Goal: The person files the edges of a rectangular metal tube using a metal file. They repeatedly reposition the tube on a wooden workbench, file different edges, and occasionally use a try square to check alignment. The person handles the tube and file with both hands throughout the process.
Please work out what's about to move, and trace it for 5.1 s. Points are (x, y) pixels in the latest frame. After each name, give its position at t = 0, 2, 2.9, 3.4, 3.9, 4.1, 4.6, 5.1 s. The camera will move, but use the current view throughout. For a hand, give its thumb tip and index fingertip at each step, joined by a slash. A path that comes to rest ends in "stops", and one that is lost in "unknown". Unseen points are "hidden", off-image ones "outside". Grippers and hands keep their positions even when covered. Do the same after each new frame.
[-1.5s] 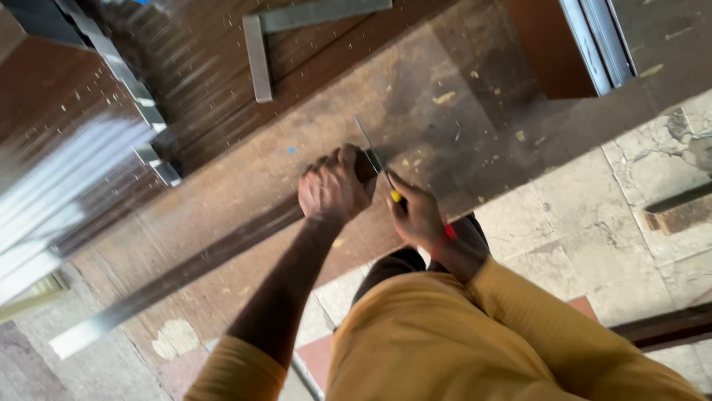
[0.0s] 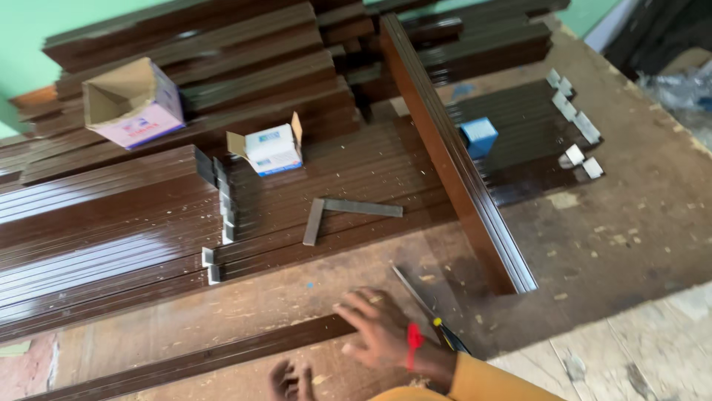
brown rectangular metal tube: (206, 359) (279, 346) (212, 374) (221, 370) (227, 366) (223, 368) (225, 366) (241, 364)
metal file with black and yellow handle: (431, 312) (431, 312) (431, 312) (431, 312) (428, 311) (402, 324) (442, 328) (399, 348)
left hand: (303, 345)/(283, 341) (94, 334)/(93, 342) (197, 370)/(169, 341) (304, 372)/(305, 335) (338, 360)/(333, 331) (338, 361)/(330, 336) (338, 360)/(331, 330) (381, 356)/(374, 327)

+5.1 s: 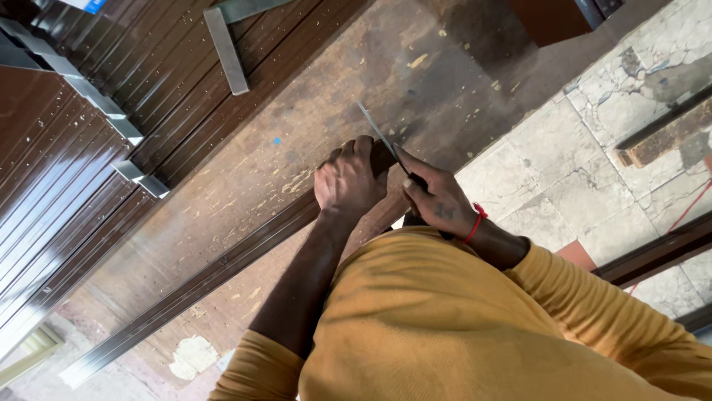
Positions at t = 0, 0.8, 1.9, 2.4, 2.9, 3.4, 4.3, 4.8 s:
brown rectangular metal tube: (239, 256) (245, 253) (235, 259) (243, 255) (240, 257) (249, 253) (240, 235) (233, 239)
metal file with black and yellow handle: (398, 162) (398, 165) (424, 169) (413, 176) (392, 153) (407, 183) (393, 173) (398, 170)
left hand: (381, 175)/(361, 150) (377, 169)/(361, 148) (370, 176)/(363, 149) (378, 173)/(370, 153) (382, 174)/(368, 151) (378, 173)/(362, 147) (371, 188)/(344, 119) (373, 188)/(346, 119)
right hand: (414, 188)/(402, 153) (408, 183)/(396, 153) (425, 189)/(424, 155) (421, 193)/(412, 167) (404, 176)/(393, 153) (410, 188)/(403, 168) (401, 189)/(393, 159) (405, 193)/(400, 162)

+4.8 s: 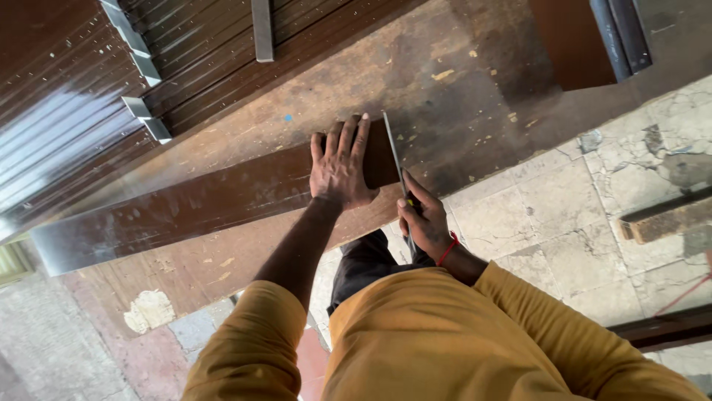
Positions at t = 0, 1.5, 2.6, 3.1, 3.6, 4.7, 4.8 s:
metal file with black and yellow handle: (400, 178) (451, 110) stops
steel try square: (263, 25) (372, 151) (377, 152) (382, 150) stops
left hand: (372, 189)/(363, 114) (359, 200)/(377, 181) (371, 215)/(385, 175) (374, 216)/(390, 173) stops
right hand: (402, 202)/(405, 171) (428, 191)/(428, 176) (397, 187)/(398, 181) (399, 188)/(402, 182) (398, 187)/(400, 183) (398, 189)/(402, 191) (398, 189)/(402, 190)

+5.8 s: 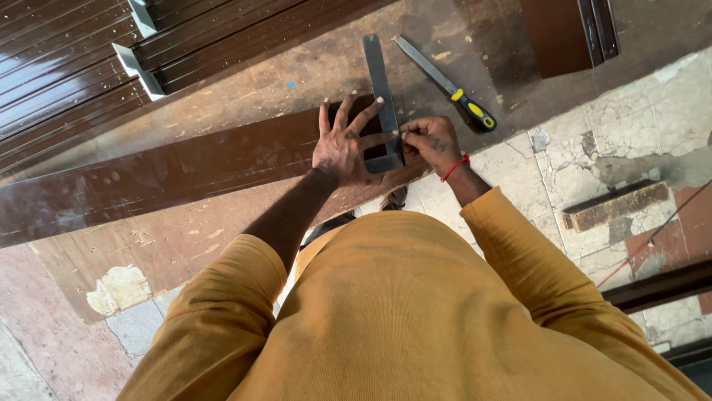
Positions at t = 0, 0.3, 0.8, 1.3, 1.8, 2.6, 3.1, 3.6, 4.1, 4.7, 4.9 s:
brown rectangular metal tube: (195, 167) (198, 171) (202, 170) (201, 171) (202, 171) (203, 171) (204, 171) (205, 166) (205, 166) (242, 148) (243, 144)
steel try square: (386, 114) (387, 116) (387, 116) (383, 114) (384, 117) (385, 116) (385, 116) (375, 120) outside outside outside
left hand: (379, 186)/(390, 139) (386, 188)/(389, 140) (387, 187)/(391, 140) (383, 191)/(390, 141) (379, 188)/(391, 139) (382, 188)/(391, 140) (380, 191)/(389, 140) (356, 170)/(370, 134) (236, 19)/outside (187, 108)/(145, 91) (123, 177)/(77, 197)
right hand: (402, 133)/(398, 133) (406, 152)/(403, 149) (406, 158)/(403, 154) (402, 155)/(401, 152) (391, 95)/(389, 98) (392, 92)/(391, 97) (406, 164)/(410, 168) (423, 187)/(425, 194) (421, 167)/(421, 173) (401, 106)/(411, 98) (400, 103)/(417, 92)

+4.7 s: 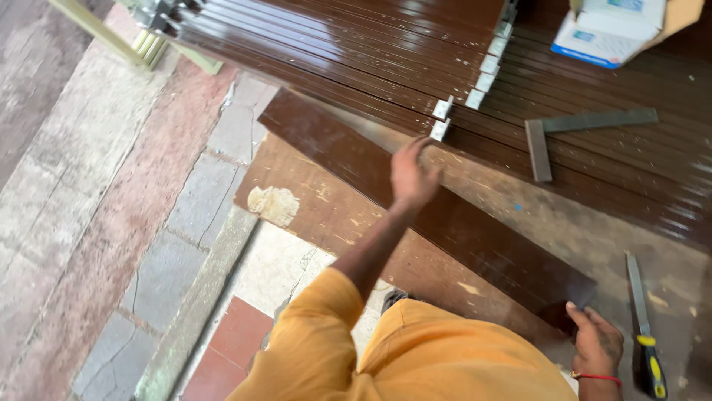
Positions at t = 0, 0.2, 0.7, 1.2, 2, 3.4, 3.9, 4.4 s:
brown rectangular metal tube: (423, 209) (425, 207) (441, 194) (399, 152) (385, 168) outside outside outside
steel try square: (562, 127) (562, 127) (562, 127) (562, 127) (562, 127) hidden hidden (543, 137)
left hand: (440, 167)/(431, 138) (356, 161)/(326, 148) (397, 178)/(401, 174) (319, 142)/(370, 119) (382, 148)/(339, 161) outside outside unknown
right hand: (570, 303)/(581, 304) (570, 300)/(590, 305) (599, 250)/(619, 251) (580, 253)/(595, 239) (520, 265)/(540, 235) (483, 58)/(501, 39) (500, 50)/(526, 20) (574, 93)/(573, 81)

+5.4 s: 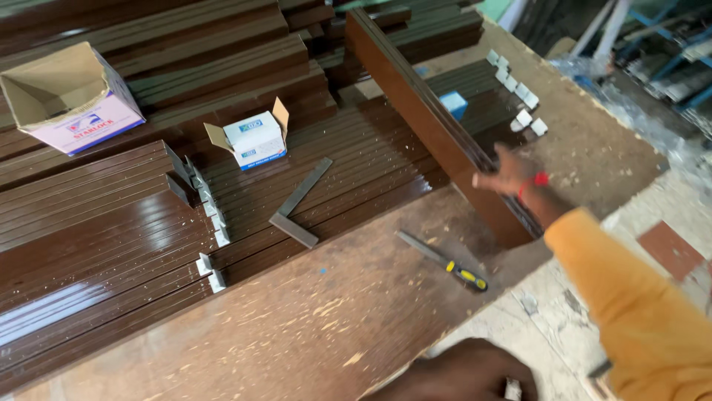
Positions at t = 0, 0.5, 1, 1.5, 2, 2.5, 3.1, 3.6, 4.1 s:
metal file with black and yellow handle: (443, 262) (443, 262) (443, 262) (443, 262) (437, 269) (420, 293) (430, 309) (419, 296) (415, 294)
brown rectangular metal tube: (436, 128) (439, 146) (320, 335) (216, 390) (236, 383) (288, 349) (287, 352) (290, 348) (295, 347)
left hand: outside/(522, 399) (448, 302)/(442, 299) (318, 319)/(305, 323) (263, 382)/(233, 370) (378, 334)/(359, 280) (406, 292)/(394, 265) (397, 299)/(385, 282) stops
right hand: (469, 178)/(494, 137) (506, 239)/(508, 218) (436, 304)/(417, 280) (356, 331)/(328, 304) (446, 282)/(450, 266) (430, 311)/(419, 286) (441, 321)/(428, 300) (429, 310)/(418, 290) (424, 310)/(414, 291)

